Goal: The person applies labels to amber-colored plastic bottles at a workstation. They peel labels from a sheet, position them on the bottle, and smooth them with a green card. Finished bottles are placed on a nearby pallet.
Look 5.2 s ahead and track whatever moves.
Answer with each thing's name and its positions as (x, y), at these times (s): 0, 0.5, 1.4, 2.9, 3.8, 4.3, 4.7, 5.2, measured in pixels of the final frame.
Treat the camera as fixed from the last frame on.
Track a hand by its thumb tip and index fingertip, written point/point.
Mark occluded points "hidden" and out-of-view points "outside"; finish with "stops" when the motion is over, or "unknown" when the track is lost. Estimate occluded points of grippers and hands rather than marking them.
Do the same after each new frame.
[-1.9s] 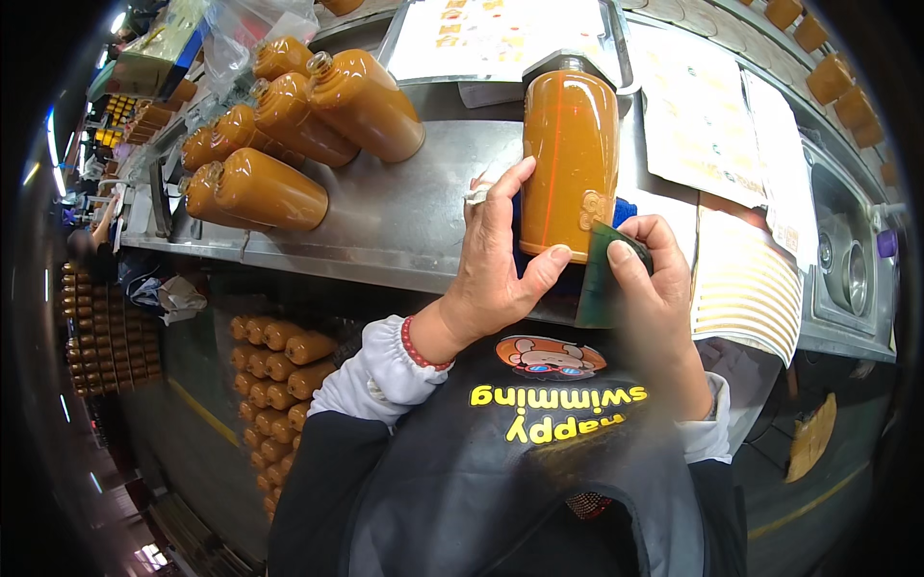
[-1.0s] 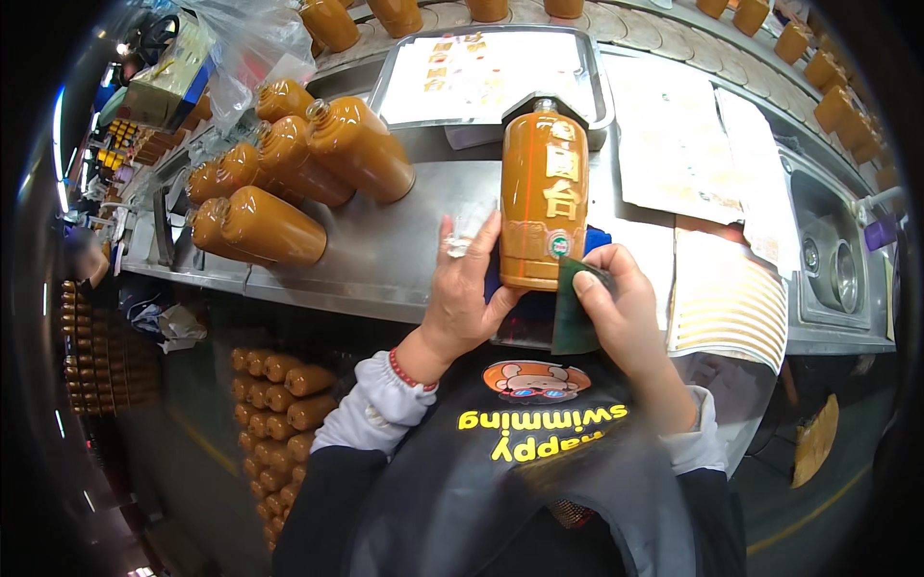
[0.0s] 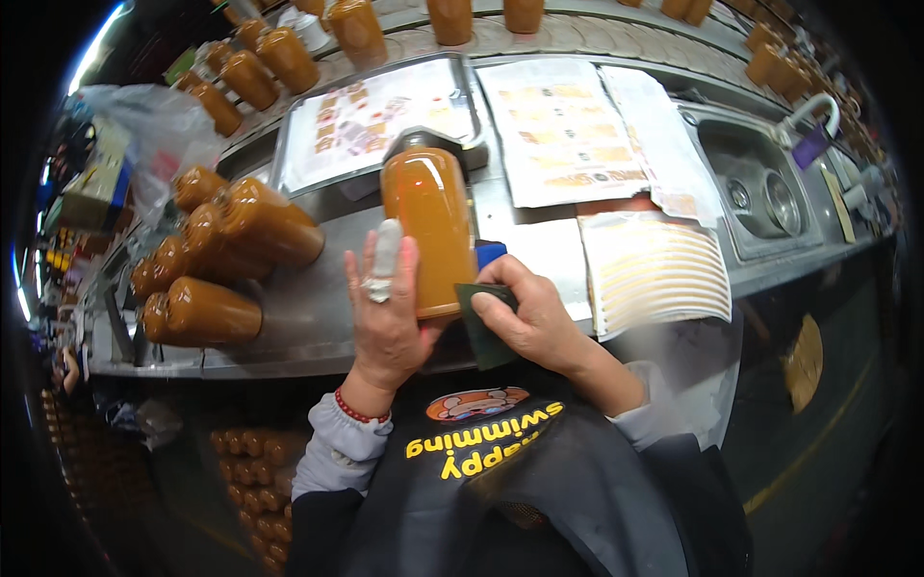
green card: (487, 322) hidden hidden hidden (765, 179) hidden hidden hidden
small square-patterned gold label: hidden hidden hidden (605, 286) (605, 287) (626, 291) (653, 291) (731, 200)
white translucent cover sheet: (661, 137) (661, 137) (674, 157) (675, 148) (724, 108) (689, 395) hidden hidden
left hand: (453, 305)/(406, 239) (443, 321)/(383, 250) (480, 379)/(473, 299) (592, 280)/(596, 282) (591, 279)/(597, 286) (614, 293)/(618, 279) (632, 296)/(653, 272) (557, 317)/(581, 273)
right hand: (478, 299)/(482, 289) (725, 201)/(717, 183) (705, 230)/(708, 225) (720, 178)/(722, 177) (764, 131)/(757, 131) (734, 409)/(730, 411) (667, 296)/(660, 279) (734, 193)/(741, 196)

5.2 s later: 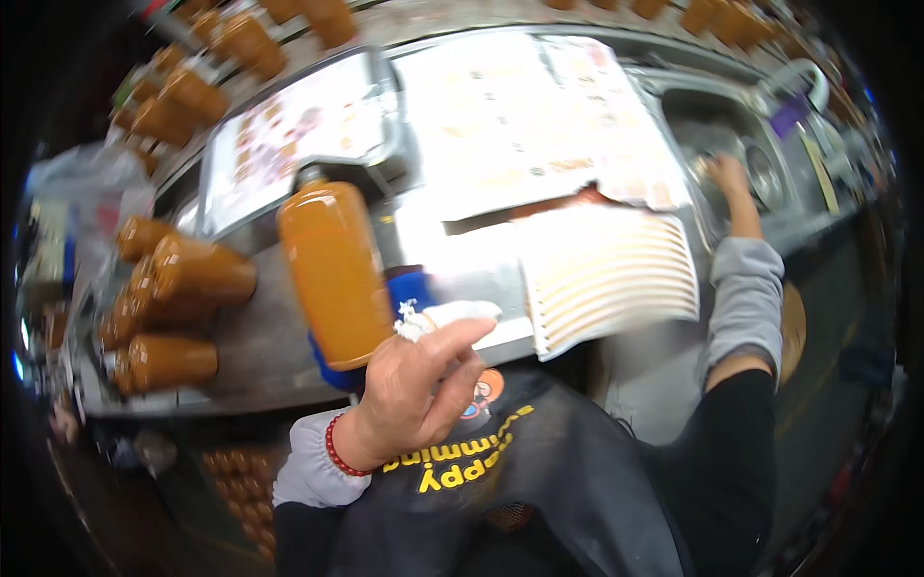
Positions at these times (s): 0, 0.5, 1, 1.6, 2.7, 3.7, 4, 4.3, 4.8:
amber bottle: (335, 271) (336, 277) (347, 266) (346, 271) (341, 271) (314, 279) (321, 278) (338, 272) (341, 271)
green card: hidden hidden hidden hidden hidden (335, 300) (341, 240) (308, 264) (310, 181)
small square-patterned gold label: (702, 167) (691, 127) (339, 281) (324, 255) (325, 247) (309, 253) stops
left hand: (469, 361)/(485, 319) (382, 369)/(292, 292) (396, 353)/(307, 274) (334, 271)/(298, 217) (320, 261)/(308, 212) (286, 313)/(269, 230) (356, 373)/(339, 289) (383, 357)/(297, 292) (386, 355)/(298, 291)
right hand: (705, 160)/(713, 162) (697, 117)/(703, 121) (356, 252)/(376, 244) (339, 226)/(344, 215) (370, 290)/(337, 239) (348, 321)/(341, 307) (339, 244)/(342, 221) (335, 274)/(314, 275) (307, 191)/(303, 178)

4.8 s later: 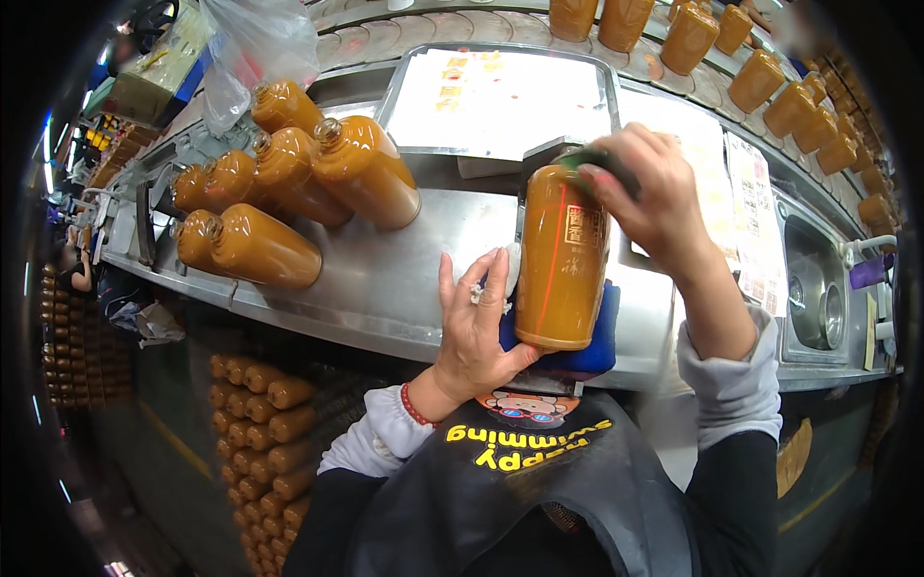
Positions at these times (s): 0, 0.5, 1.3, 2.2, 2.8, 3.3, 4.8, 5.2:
amber bottle: (563, 255) (562, 256) (351, 416) (336, 564) (333, 569) hidden hidden hidden
amber bottle: (287, 108) (287, 108) (287, 108) (287, 108) (287, 108) (287, 108) hidden (561, 307)
green card: (599, 166) (660, 211) (677, 200) (367, 313) hidden hidden hidden (640, 270)
left hand: (553, 348)/(502, 253) (562, 231)/(569, 169) (264, 380)/(271, 351) (327, 570)/(336, 576) (311, 536)/(307, 545) (262, 323)/(211, 305) (371, 237)/(280, 122) (560, 250)/(587, 232)
right hand: (589, 172)/(596, 159) (655, 205)/(658, 198) (684, 201)/(683, 145) (335, 306)/(335, 283) (293, 185)/(260, 200) (239, 203)/(225, 193) unknown

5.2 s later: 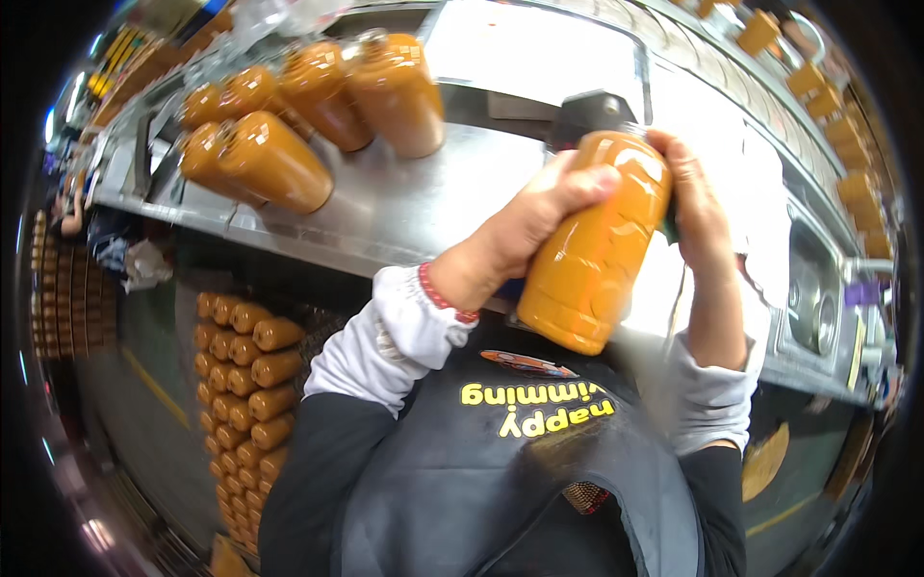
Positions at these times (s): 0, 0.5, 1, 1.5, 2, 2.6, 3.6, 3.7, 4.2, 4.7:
amber bottle: (595, 241) (598, 190) stops
green card: (668, 219) hidden hidden hidden hidden hidden (660, 150) stops
long gold-character label with red logo: hidden hidden hidden (610, 34) (664, 60) (621, 179) stops
left hand: (617, 170)/(631, 168) (611, 141)/(598, 131) (613, 157)/(594, 134) (609, 154)/(592, 137) (599, 303)/(592, 166) (591, 274)/(558, 148) (609, 196)/(566, 126) (611, 197)/(566, 126) (612, 199)/(565, 129) (589, 162)/(564, 120)
right hand: (673, 146)/(644, 134) (655, 147)/(638, 125) (624, 55)/(609, 49) (605, 26)/(608, 20) (680, 62)/(685, 63) (634, 140)/(644, 143) (622, 140)/(636, 136) stops

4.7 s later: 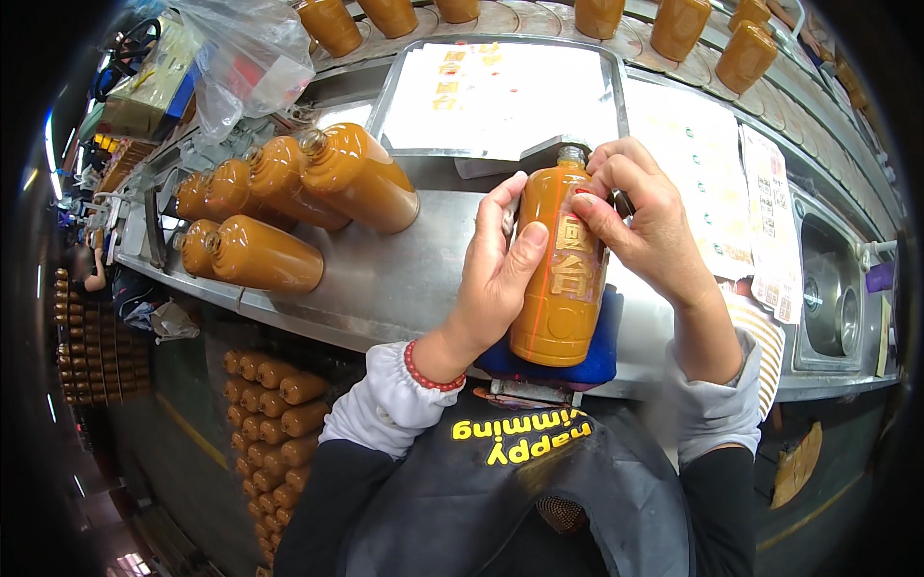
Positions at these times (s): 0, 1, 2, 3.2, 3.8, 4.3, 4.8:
amber bottle: (560, 264) (559, 264) (581, 234) (568, 268) (561, 264) stops
left hand: (544, 235)/(523, 182) (551, 232)/(527, 179) (580, 234)/(533, 188) (539, 233)/(532, 186) (568, 233)/(528, 173) stops
right hand: (579, 205)/(599, 197) (579, 203)/(598, 196) (628, 133)/(626, 136) (594, 204)/(611, 207) (583, 194)/(597, 194) stops

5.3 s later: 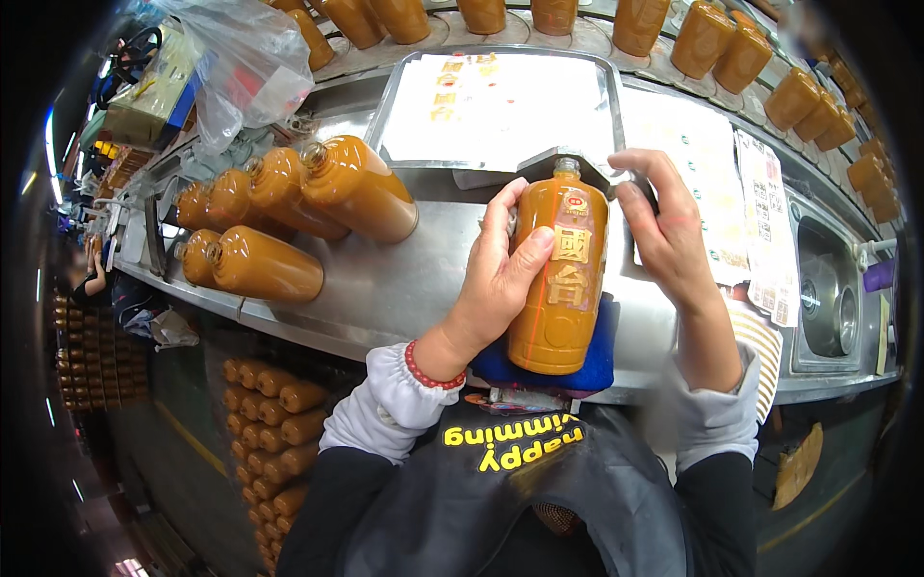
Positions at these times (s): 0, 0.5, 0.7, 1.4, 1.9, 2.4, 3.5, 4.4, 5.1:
green card: (641, 195) hidden hidden hidden (680, 212) (639, 202) (647, 233) (629, 289) (621, 295)
left hand: (551, 238)/(527, 185) (549, 215)/(523, 169) (551, 209)/(527, 169) (548, 215)/(534, 161) (568, 247)/(590, 211) (559, 232)/(573, 191) (578, 337)/(600, 282) (551, 342)/(561, 255) (568, 247)/(535, 178)
right hand: (623, 188)/(616, 166) (590, 299)/(585, 239) (593, 298)/(590, 236) (600, 291)/(604, 215) (673, 220)/(667, 178) (634, 185)/(637, 169) (649, 210)/(648, 198) (635, 271)/(631, 264) (627, 277)/(626, 267)

